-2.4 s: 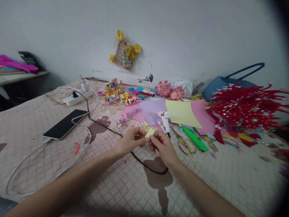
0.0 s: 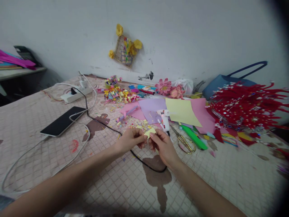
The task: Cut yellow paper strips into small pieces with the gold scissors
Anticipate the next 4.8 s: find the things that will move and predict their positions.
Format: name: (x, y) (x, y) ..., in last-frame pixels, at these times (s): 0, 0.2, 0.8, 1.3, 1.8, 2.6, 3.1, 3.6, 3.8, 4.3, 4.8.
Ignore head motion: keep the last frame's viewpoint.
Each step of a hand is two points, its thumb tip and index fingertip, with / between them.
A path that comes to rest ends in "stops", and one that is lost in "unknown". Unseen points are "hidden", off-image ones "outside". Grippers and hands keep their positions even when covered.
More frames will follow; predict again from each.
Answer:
small yellow paper strip: (150, 132) (151, 132) (149, 133) (150, 132) (151, 133) (150, 135) (147, 133) (143, 129) (142, 129) (137, 121) (136, 120)
gold scissors: (182, 140) (182, 140) (182, 140) (182, 140) (182, 140) (182, 140) (182, 140) (180, 136) (190, 137) (147, 139) (142, 141)
left hand: (151, 137)/(146, 141) (151, 137)/(147, 142) (150, 138)/(148, 143) (151, 138)/(148, 142) (148, 131)/(146, 139) (149, 136)/(144, 139) (147, 132)/(142, 136) (142, 130)/(138, 131) (140, 130)/(136, 131) (135, 124)/(133, 126) (134, 123)/(132, 126)
right hand: (151, 133)/(151, 138) (151, 134)/(151, 139) (150, 134)/(152, 139) (151, 134)/(152, 139) (149, 135)/(150, 138) (148, 137)/(147, 141) (160, 133)/(160, 138) (184, 140)/(188, 144) (193, 143)/(193, 145) (147, 145)/(150, 153) (142, 147)/(147, 155)

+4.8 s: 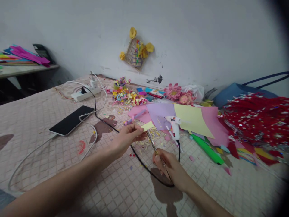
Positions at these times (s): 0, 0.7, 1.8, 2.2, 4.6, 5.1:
small yellow paper strip: (147, 126) (150, 132) (150, 132) (139, 128) hidden hidden
pink paper flowers with stem: (179, 94) (179, 94) (179, 94) (179, 94) (175, 90) (276, 63)
left hand: (145, 129)/(143, 132) (149, 135)/(146, 138) (149, 136)/(145, 138) (140, 128)/(139, 132) unknown
right hand: (153, 157)/(157, 166) (153, 154)/(158, 165) (152, 156)/(159, 167) (160, 162)/(156, 159) (178, 85)/(178, 83) (273, 62)/outside

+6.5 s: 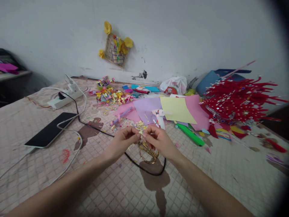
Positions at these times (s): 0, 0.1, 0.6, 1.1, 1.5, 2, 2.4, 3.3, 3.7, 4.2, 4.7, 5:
small yellow paper strip: (141, 133) (142, 133) (126, 125) (129, 127) (137, 136) (138, 141) (139, 142) (133, 131) (130, 127) stops
gold scissors: (147, 151) (147, 151) (144, 148) (146, 143) (150, 130) (147, 133) (147, 134) (147, 136) (143, 140) (140, 144) stops
left hand: (142, 135)/(141, 138) (143, 135)/(141, 137) (127, 123)/(124, 125) (129, 127)/(127, 128) (136, 135)/(134, 137) (140, 141)/(137, 145) (140, 143)/(136, 145) (135, 132)/(132, 136) (130, 128)/(129, 131) stops
right hand: (143, 135)/(146, 138) (143, 134)/(146, 138) (148, 146)/(151, 148) (148, 144)/(150, 147) (142, 138)/(143, 138) (139, 140)/(142, 144) (140, 142)/(143, 145) (145, 137)/(144, 149) (139, 145)/(139, 152) (136, 148)/(139, 156) stops

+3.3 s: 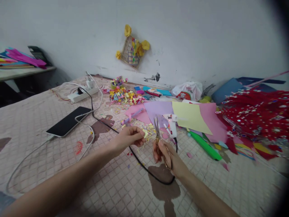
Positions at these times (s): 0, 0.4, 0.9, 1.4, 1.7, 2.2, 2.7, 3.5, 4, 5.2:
gold scissors: (159, 140) (154, 144) (151, 147) stops
left hand: (148, 134)/(144, 138) (143, 129)/(141, 133) stops
right hand: (158, 141)/(155, 154) (151, 148)/(150, 156) (147, 150)/(149, 160) (147, 150)/(150, 160) (148, 150)/(151, 160) (148, 150)/(150, 159) (148, 150)/(151, 160) (149, 150)/(152, 161) stops

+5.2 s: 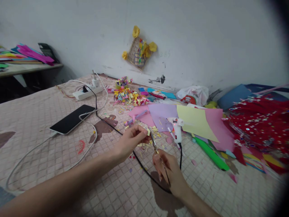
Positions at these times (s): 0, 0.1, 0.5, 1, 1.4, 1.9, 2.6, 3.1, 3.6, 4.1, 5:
small yellow paper strip: (148, 133) (148, 133) (148, 132) (148, 132) (149, 133) (152, 140) (155, 150) (148, 132) stops
gold scissors: (157, 152) (157, 152) (156, 152) (156, 151) (159, 148) (164, 153) (167, 145) (158, 150) (157, 151) (157, 152) (159, 152)
left hand: (148, 131)/(146, 135) (149, 131)/(146, 135) (148, 131)/(146, 135) (148, 131)/(146, 135) (150, 133)/(148, 137) (159, 152)/(161, 157) (158, 150)/(153, 153) (148, 132)/(147, 136) stops
right hand: (153, 155)/(157, 168) (153, 155)/(156, 167) (152, 154)/(156, 166) (151, 154)/(155, 166) (156, 149)/(156, 161) (159, 152)/(161, 157) (160, 148)/(161, 156) (155, 154)/(157, 165) (153, 155)/(156, 165) (152, 155)/(155, 165) (155, 154)/(159, 166)

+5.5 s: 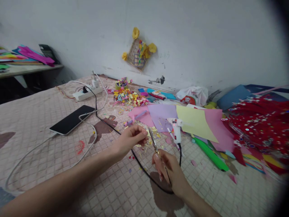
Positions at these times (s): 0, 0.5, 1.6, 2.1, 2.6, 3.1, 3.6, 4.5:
small yellow paper strip: (147, 133) (147, 133) (147, 133) (154, 148) (154, 148) (150, 136) stops
gold scissors: (157, 152) (156, 153) (157, 153) (165, 145) (165, 144) (165, 149) (167, 158) (166, 160)
left hand: (148, 132)/(146, 137) (149, 133)/(146, 136) (148, 133)/(146, 136) (157, 151)/(153, 150) (156, 147)/(153, 146) (151, 137)/(147, 140) (149, 134)/(145, 137) (150, 136)/(145, 138)
right hand: (153, 155)/(154, 165) (152, 155)/(155, 166) (152, 156)/(156, 168) (157, 150)/(158, 152) (158, 149)/(158, 153) (163, 151)/(162, 161) (164, 160)/(168, 173) (162, 161)/(171, 173)

